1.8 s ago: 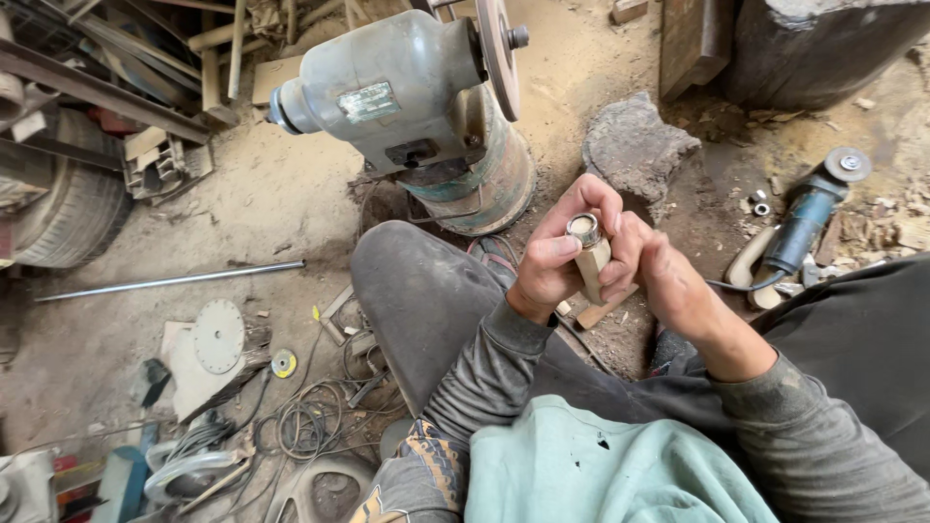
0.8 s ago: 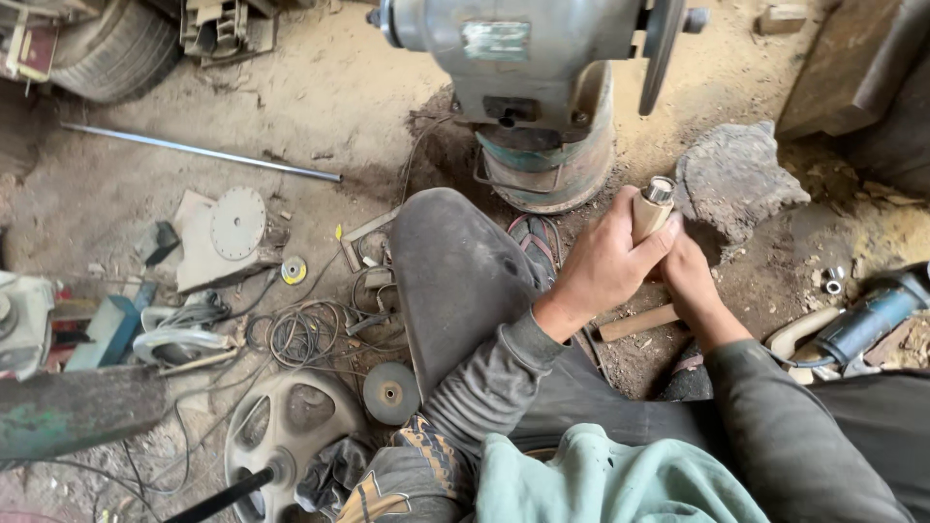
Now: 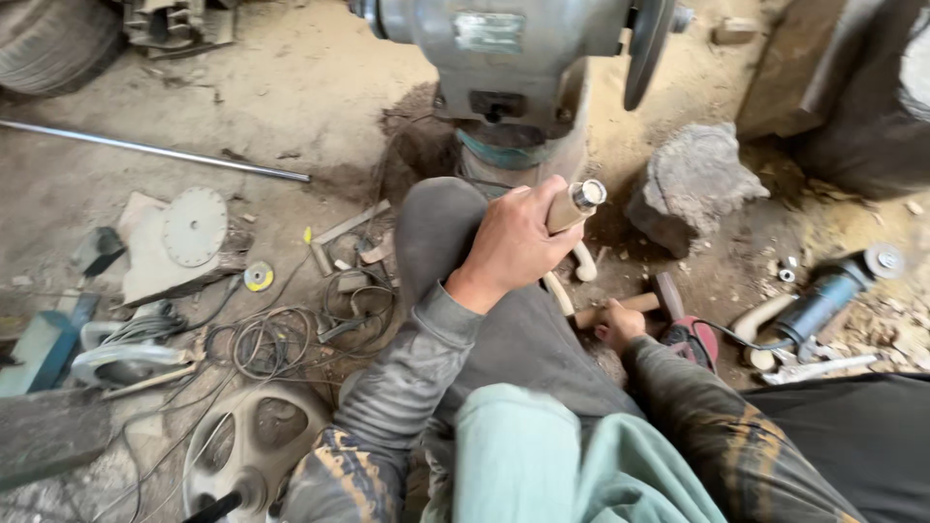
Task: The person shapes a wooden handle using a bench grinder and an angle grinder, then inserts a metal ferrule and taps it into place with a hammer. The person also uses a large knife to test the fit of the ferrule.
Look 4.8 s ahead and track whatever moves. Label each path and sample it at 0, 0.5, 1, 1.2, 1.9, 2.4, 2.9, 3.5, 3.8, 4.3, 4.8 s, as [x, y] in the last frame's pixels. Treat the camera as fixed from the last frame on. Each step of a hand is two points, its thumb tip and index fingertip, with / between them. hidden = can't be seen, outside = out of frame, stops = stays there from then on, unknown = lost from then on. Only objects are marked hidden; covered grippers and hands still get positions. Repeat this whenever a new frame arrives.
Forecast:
curved wooden handle with metal ferrule: [568, 211] [711, 170] [706, 180] [724, 186] [717, 195] [708, 194] [695, 194] [695, 277] [676, 281] [563, 228] [535, 210]
hammer with wooden handle: [635, 305] [641, 272] [737, 257] [791, 222] [776, 176] [756, 180] [719, 255] [723, 193] [700, 230] [806, 220] [815, 246]
left hand: [580, 227]/[567, 205] [739, 184]/[725, 178] [736, 186]/[731, 177] [747, 193]/[740, 188] [742, 195]/[743, 192] [731, 200]/[730, 184] [728, 208]/[710, 206] [724, 253]/[713, 249] [678, 248]/[703, 257] [605, 245]/[586, 225] [551, 217]/[534, 208]
right hand: [606, 300]/[605, 312] [641, 261]/[626, 270] [738, 237]/[726, 253] [776, 206]/[771, 227] [761, 173]/[785, 182] [747, 180]/[759, 202] [714, 244]/[713, 248] [728, 184]/[727, 187] [715, 220]/[710, 216] [818, 196]/[809, 201] [749, 261]/[732, 257]

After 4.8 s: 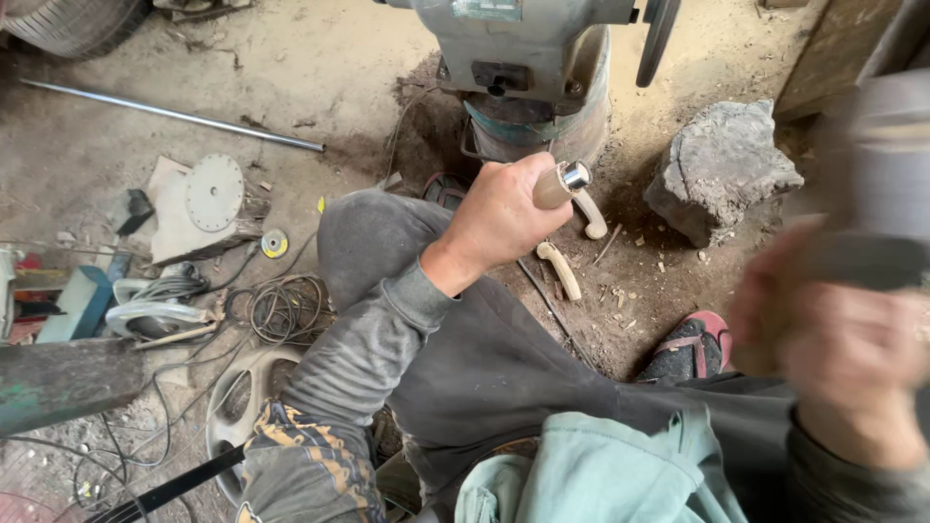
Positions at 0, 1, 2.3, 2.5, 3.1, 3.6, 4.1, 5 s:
curved wooden handle with metal ferrule: [554, 187] [584, 214] [709, 123] [736, 133] [716, 161] [740, 145] [769, 107] [655, 93]
hammer with wooden handle: [850, 240] [653, 258] [667, 319] stops
left hand: [569, 195]/[553, 185] [618, 207]/[598, 195] [539, 97]/[564, 129] [475, 117]/[446, 150] [488, 107]/[494, 132] [535, 123]/[512, 148] [724, 186]/[714, 195] [644, 141]/[666, 160]
right hand: [770, 250]/[754, 246] [649, 275]/[651, 269] [693, 156]/[724, 106] [724, 167]/[762, 116] [722, 184]/[744, 137] [759, 170]/[750, 123] [853, 59]/[825, 26] [687, 35]/[670, 53]

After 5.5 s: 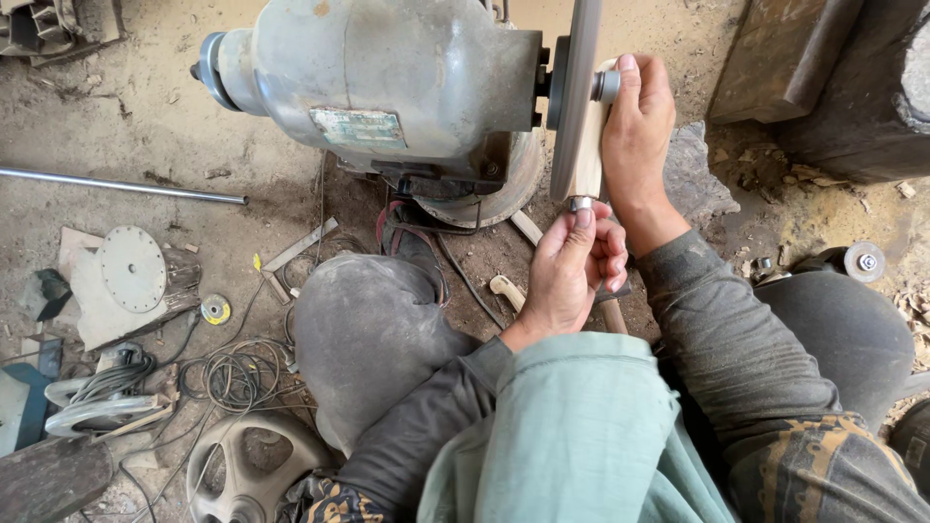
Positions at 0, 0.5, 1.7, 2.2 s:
left hand: [583, 207]/[607, 214] [584, 201]/[608, 209] [584, 218]/[605, 239] [579, 205]/[601, 231]
right hand: [630, 57]/[614, 75] [636, 57]/[618, 69] [626, 75]/[608, 88] [639, 66]/[620, 85]

